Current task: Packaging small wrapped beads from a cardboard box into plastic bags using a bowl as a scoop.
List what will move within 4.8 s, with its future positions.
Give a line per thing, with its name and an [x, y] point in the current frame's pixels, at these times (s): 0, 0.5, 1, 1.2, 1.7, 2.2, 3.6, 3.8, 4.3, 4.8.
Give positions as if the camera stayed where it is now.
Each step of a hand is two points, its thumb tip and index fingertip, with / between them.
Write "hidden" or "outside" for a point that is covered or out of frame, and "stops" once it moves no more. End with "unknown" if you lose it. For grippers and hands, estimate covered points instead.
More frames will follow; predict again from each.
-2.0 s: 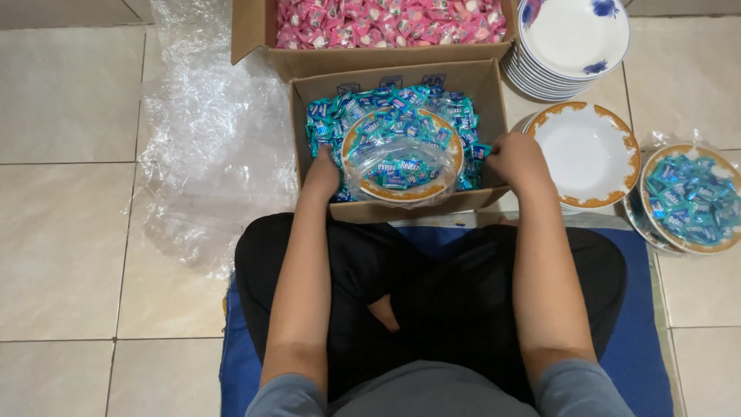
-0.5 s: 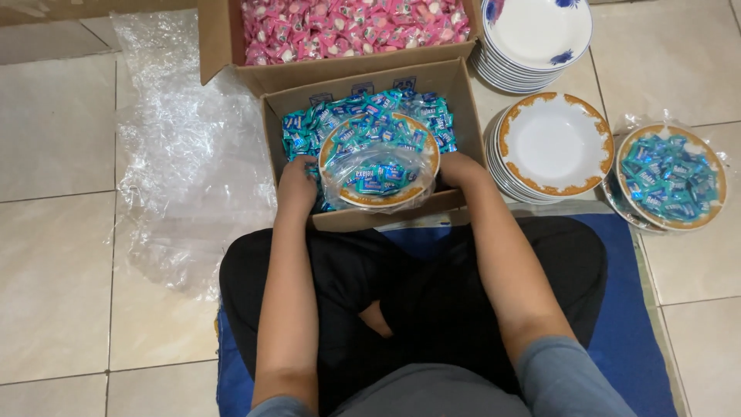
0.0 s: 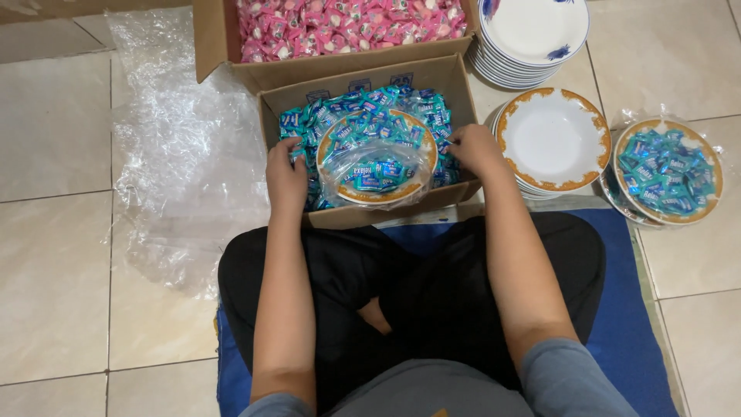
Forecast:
teal wrapped candy: [296, 152] [372, 170] hidden hidden hidden hidden hidden hidden hidden hidden
teal wrapped candy: [449, 142] [450, 141] [451, 141] [454, 139] [440, 129] [361, 169] hidden hidden hidden hidden
teal wrapped candy: hidden hidden hidden hidden hidden hidden [363, 167] [399, 171] hidden hidden
left hand: [301, 159]/[299, 142] [379, 175]/[386, 156] [305, 166]/[302, 149] [319, 176]/[317, 162] [323, 191]/[321, 188] [315, 190]/[319, 180] [354, 171]/[366, 165] [397, 175]/[400, 165] [291, 158]/[300, 145] [311, 177]/[313, 169]
right hand: [453, 150]/[451, 148] [454, 152]/[455, 145] [454, 150]/[454, 143] [457, 150]/[455, 143] [444, 140]/[443, 127] [368, 190]/[358, 177] [448, 154]/[442, 146] [448, 153]/[442, 146] [440, 162]/[439, 165] [447, 157]/[449, 161]

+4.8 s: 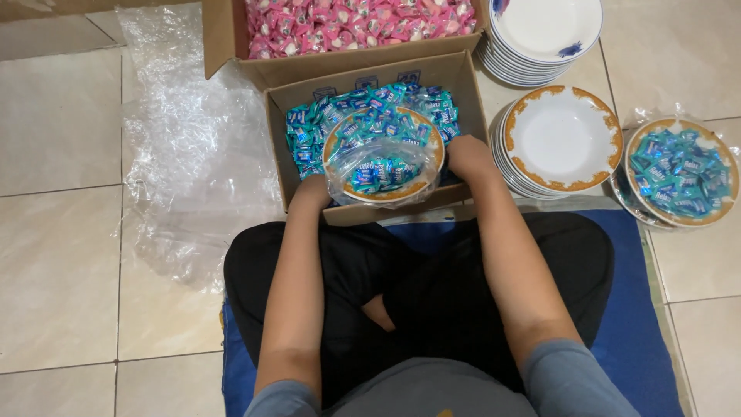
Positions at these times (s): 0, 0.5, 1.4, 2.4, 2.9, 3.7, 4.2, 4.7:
teal wrapped candy: hidden hidden hidden hidden [454, 137] [455, 111] [388, 166] hidden
left hand: [319, 173]/[321, 166] [325, 181]/[322, 180] [327, 183]/[327, 180] [357, 147]/[355, 130] [328, 137]/[339, 126] [328, 187]/[331, 186] [332, 184]/[332, 184] [328, 179]/[328, 182]
right hand: [456, 157]/[459, 161] [462, 132]/[458, 121] [450, 146]/[450, 138] [459, 154]/[451, 143] [459, 144]/[450, 130] [459, 121]/[442, 105] [389, 171]/[369, 163] [396, 148]/[391, 141]

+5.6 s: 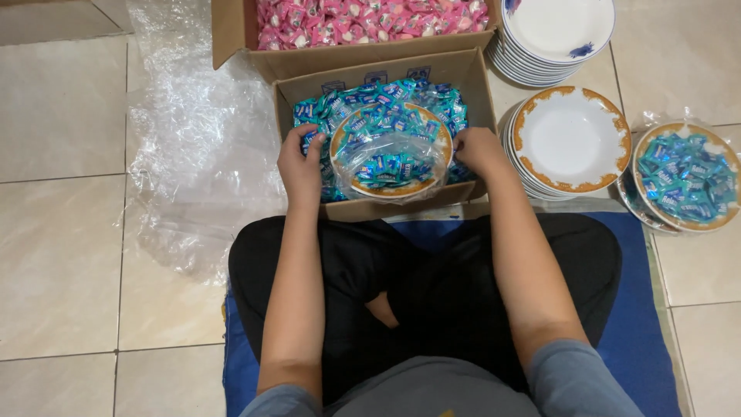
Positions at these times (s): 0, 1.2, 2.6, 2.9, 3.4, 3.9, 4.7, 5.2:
teal wrapped candy: [459, 145] [458, 114] hidden hidden hidden hidden hidden hidden
teal wrapped candy: hidden hidden [307, 151] [357, 145] hidden hidden hidden hidden
teal wrapped candy: hidden hidden hidden hidden hidden [459, 132] [359, 172] hidden
left hand: [321, 134]/[316, 127] [340, 169]/[333, 168] [309, 158]/[305, 152] [362, 153]/[362, 139] [365, 138]/[372, 131] [325, 172]/[329, 166] stops
right hand: [459, 152]/[457, 148] [467, 120]/[467, 108] [450, 165]/[446, 158] [462, 153]/[457, 153] [460, 151]/[455, 154] [465, 133]/[458, 135] [369, 177]/[359, 174] [438, 119]/[420, 123]

